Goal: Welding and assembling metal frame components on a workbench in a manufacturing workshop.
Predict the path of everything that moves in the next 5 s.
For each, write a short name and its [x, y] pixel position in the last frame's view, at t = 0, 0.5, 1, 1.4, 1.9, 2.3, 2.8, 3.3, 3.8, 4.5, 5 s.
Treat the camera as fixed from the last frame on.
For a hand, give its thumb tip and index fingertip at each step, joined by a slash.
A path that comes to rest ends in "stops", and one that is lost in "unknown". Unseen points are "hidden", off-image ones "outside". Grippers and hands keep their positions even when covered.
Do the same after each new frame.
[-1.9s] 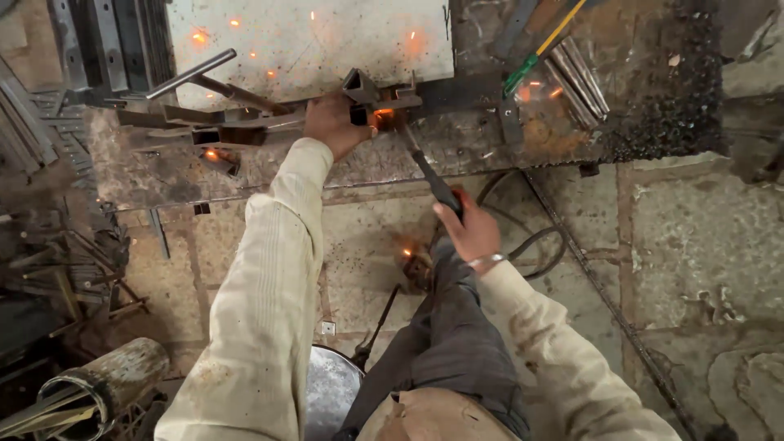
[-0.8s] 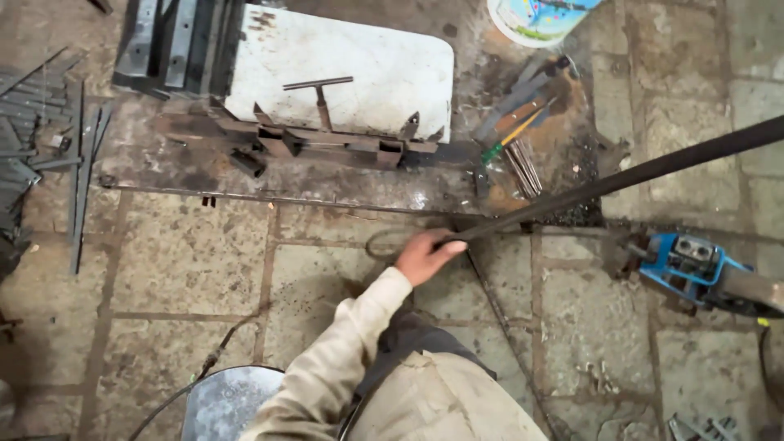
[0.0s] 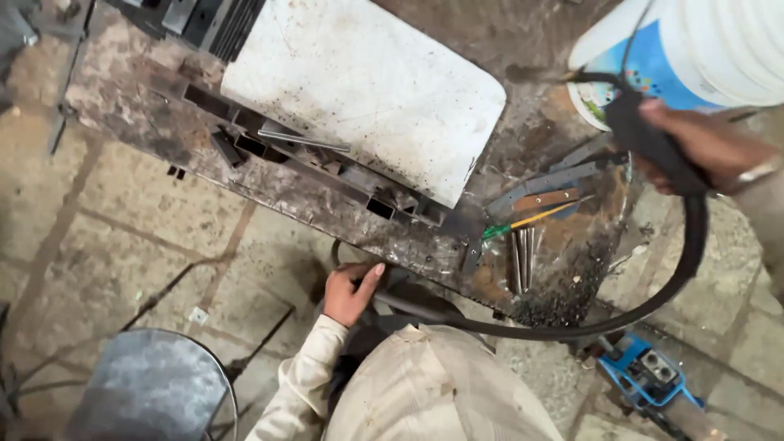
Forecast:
black MIG welding torch with cable: [639, 129] [454, 162] [416, 170] [405, 175] [404, 179] [407, 175] [404, 186] [402, 187] [404, 184] [408, 186] [417, 183]
left hand: [380, 268]/[374, 271] [367, 254]/[358, 244] [378, 247]/[375, 252] [380, 249]/[373, 267] [386, 249]/[380, 267] [387, 251]/[377, 269] [386, 249]/[378, 267] [390, 251]/[385, 267] [387, 253]/[381, 268] stops
right hand: [645, 101]/[625, 151] [442, 160]/[488, 170] [408, 173]/[464, 167] [397, 183]/[456, 174] [395, 183]/[447, 179] [398, 183]/[454, 175] [392, 191]/[441, 181] [393, 192]/[436, 184] [395, 189]/[447, 181] [397, 189]/[443, 185] [411, 186]/[464, 183]

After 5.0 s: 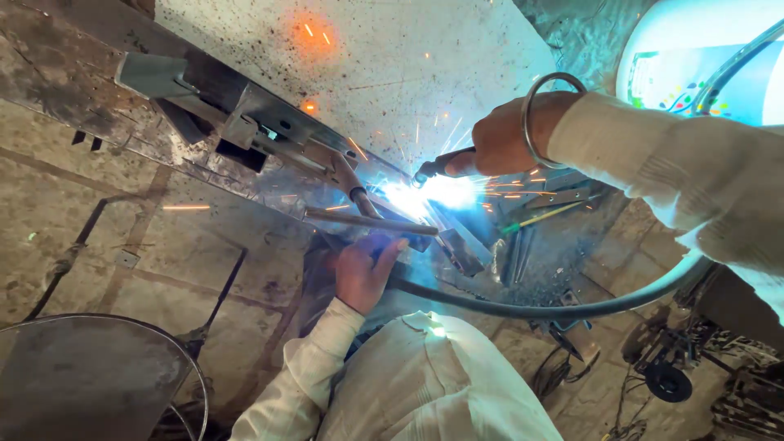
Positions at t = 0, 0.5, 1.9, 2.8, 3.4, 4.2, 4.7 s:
black MIG welding torch with cable: [456, 162] [476, 159] [501, 165] [500, 163] [496, 162] [507, 162] [495, 161]
left hand: [402, 245]/[395, 248] [400, 243]/[393, 249] [362, 229]/[357, 236] [335, 201]/[331, 216] [301, 186]/[296, 191] [327, 155]/[314, 153] [330, 151]/[327, 170]
right hand: [451, 169]/[516, 168] [461, 161]/[533, 177] [500, 162]/[528, 189] [503, 161]/[513, 189] [501, 164]/[501, 183] [511, 161]/[511, 187] [501, 164]/[499, 188]

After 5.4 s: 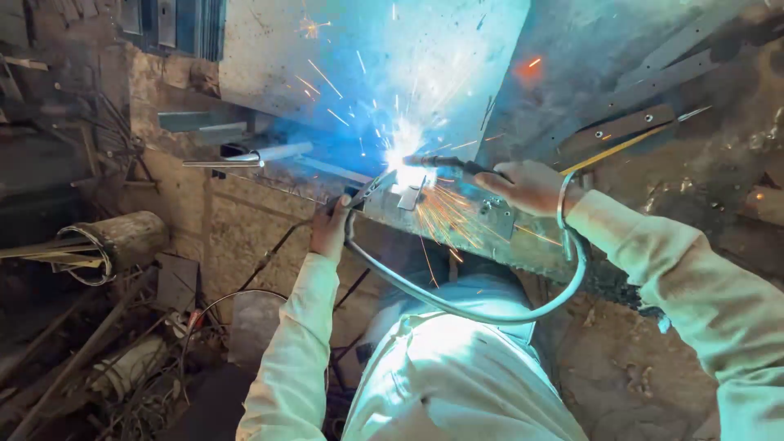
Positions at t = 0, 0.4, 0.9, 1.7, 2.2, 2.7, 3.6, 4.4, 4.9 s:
black MIG welding torch with cable: [483, 174] [480, 177] [486, 179] [483, 185] [484, 187] [487, 184] [511, 271] [502, 212] [502, 213]
left hand: [346, 198]/[355, 211] [343, 196]/[351, 210] [346, 197]/[355, 206] [350, 196]/[358, 206] [352, 193]/[355, 215] [359, 189]/[368, 208] [436, 211]/[424, 196] [483, 212]/[447, 182] [486, 214]/[454, 188]
right hand: [481, 182]/[507, 196] [479, 186]/[498, 198] [482, 187]/[497, 200] [483, 193]/[507, 210] [484, 192]/[507, 210] [490, 185]/[499, 190] [536, 261]/[507, 260] [504, 227]/[489, 238] [505, 225]/[489, 235]

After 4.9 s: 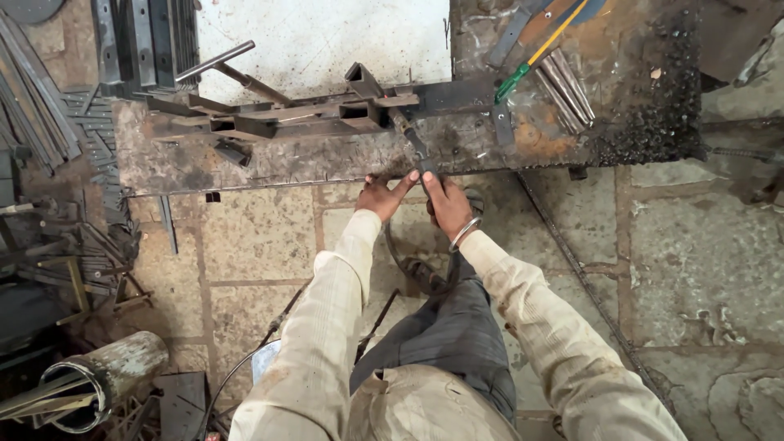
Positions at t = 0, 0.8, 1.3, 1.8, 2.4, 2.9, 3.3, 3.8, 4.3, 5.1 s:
black MIG welding torch with cable: [425, 165] [425, 161] [429, 161] [426, 160] [427, 160] [426, 160] [427, 158] [428, 160] [439, 174] [245, 47]
left hand: [415, 175]/[390, 171] [412, 172]/[380, 171] [416, 170]/[387, 169] [417, 171]/[397, 176] [416, 171]/[392, 178] [414, 172]/[385, 164] [414, 167]/[398, 165] [415, 171]/[385, 165] [397, 173]/[377, 161] [247, 221]/[245, 198]
right hand: [429, 173]/[427, 193] [427, 168]/[426, 190] [430, 171]/[427, 189] [429, 170]/[427, 190] [430, 169]/[427, 189] [429, 170]/[426, 186] [428, 168]/[425, 190] [429, 171]/[428, 184] [443, 181]/[431, 189] [190, 32]/[167, 39]

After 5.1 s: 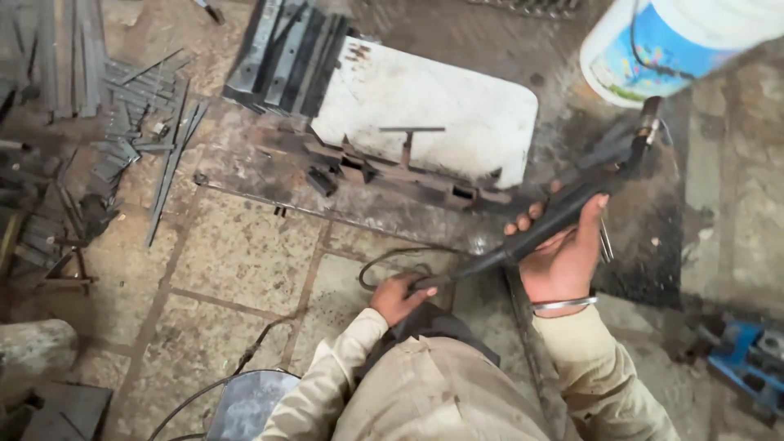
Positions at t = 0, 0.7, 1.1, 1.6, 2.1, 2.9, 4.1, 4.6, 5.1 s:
black MIG welding torch with cable: [573, 202] [169, 2] [249, 4] outside stops
short dark square steel tube: [321, 181] [321, 181] [321, 181] [321, 181] [321, 181] [321, 181] [321, 181] [349, 153] [359, 177]
short round steel rod: hidden hidden hidden [565, 181] [574, 180] [356, 83] [387, 95] [382, 116] [383, 131]
left hand: [434, 292]/[425, 272] [218, 100]/[226, 121] [240, 84]/[246, 95] [261, 99]/[251, 94] [283, 70]/[276, 64] [340, 66]/[357, 70] [383, 101]/[389, 99] [375, 122]/[384, 121] [374, 141]/[391, 137]
right hand: [609, 201]/[553, 186] [252, 44]/[247, 39] [430, 156]/[427, 149] [555, 198]/[577, 196] [543, 194]/[559, 204] [352, 89]/[362, 80] [317, 178]/[335, 178] [331, 156]/[347, 156] [338, 178]/[350, 177]

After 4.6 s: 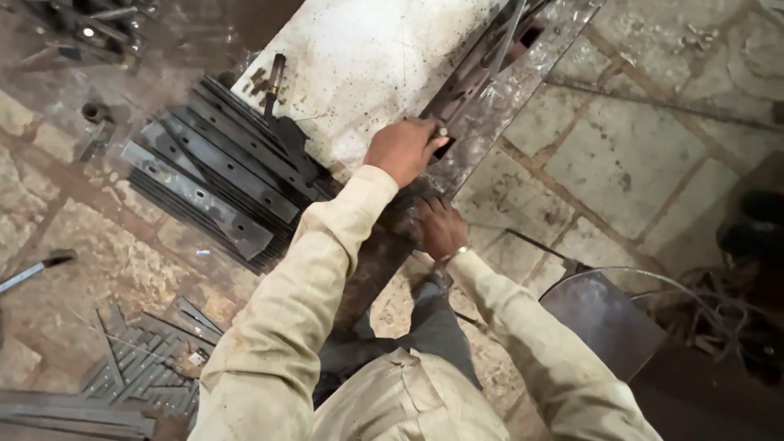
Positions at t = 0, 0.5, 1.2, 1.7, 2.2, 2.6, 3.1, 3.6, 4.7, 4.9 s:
black MIG welding torch with cable: [289, 141] [289, 141] [289, 141] [289, 141] [289, 141] [383, 259] [543, 373] [605, 353] [490, 284] [499, 278]
short dark square steel tube: [416, 198] [440, 198] [466, 132] [448, 134] [434, 138] [412, 155] [414, 141] [400, 118] [451, 130] [484, 125]
left hand: [445, 140]/[433, 132] [458, 153]/[435, 136] [445, 144]/[433, 131] [450, 146]/[438, 130] [437, 157]/[417, 141] [415, 171]/[397, 154] [412, 156]/[397, 139] [402, 134]/[382, 119] [451, 152]/[428, 133] [483, 147]/[457, 123]
right hand: [413, 220]/[419, 201] [430, 223]/[436, 207] [464, 135]/[488, 115] [463, 137]/[487, 117] [352, 223]/[358, 202] [348, 267]/[350, 237] [475, 375]/[475, 329] [516, 335]/[523, 323] [455, 290]/[459, 281] [464, 278]/[463, 273]

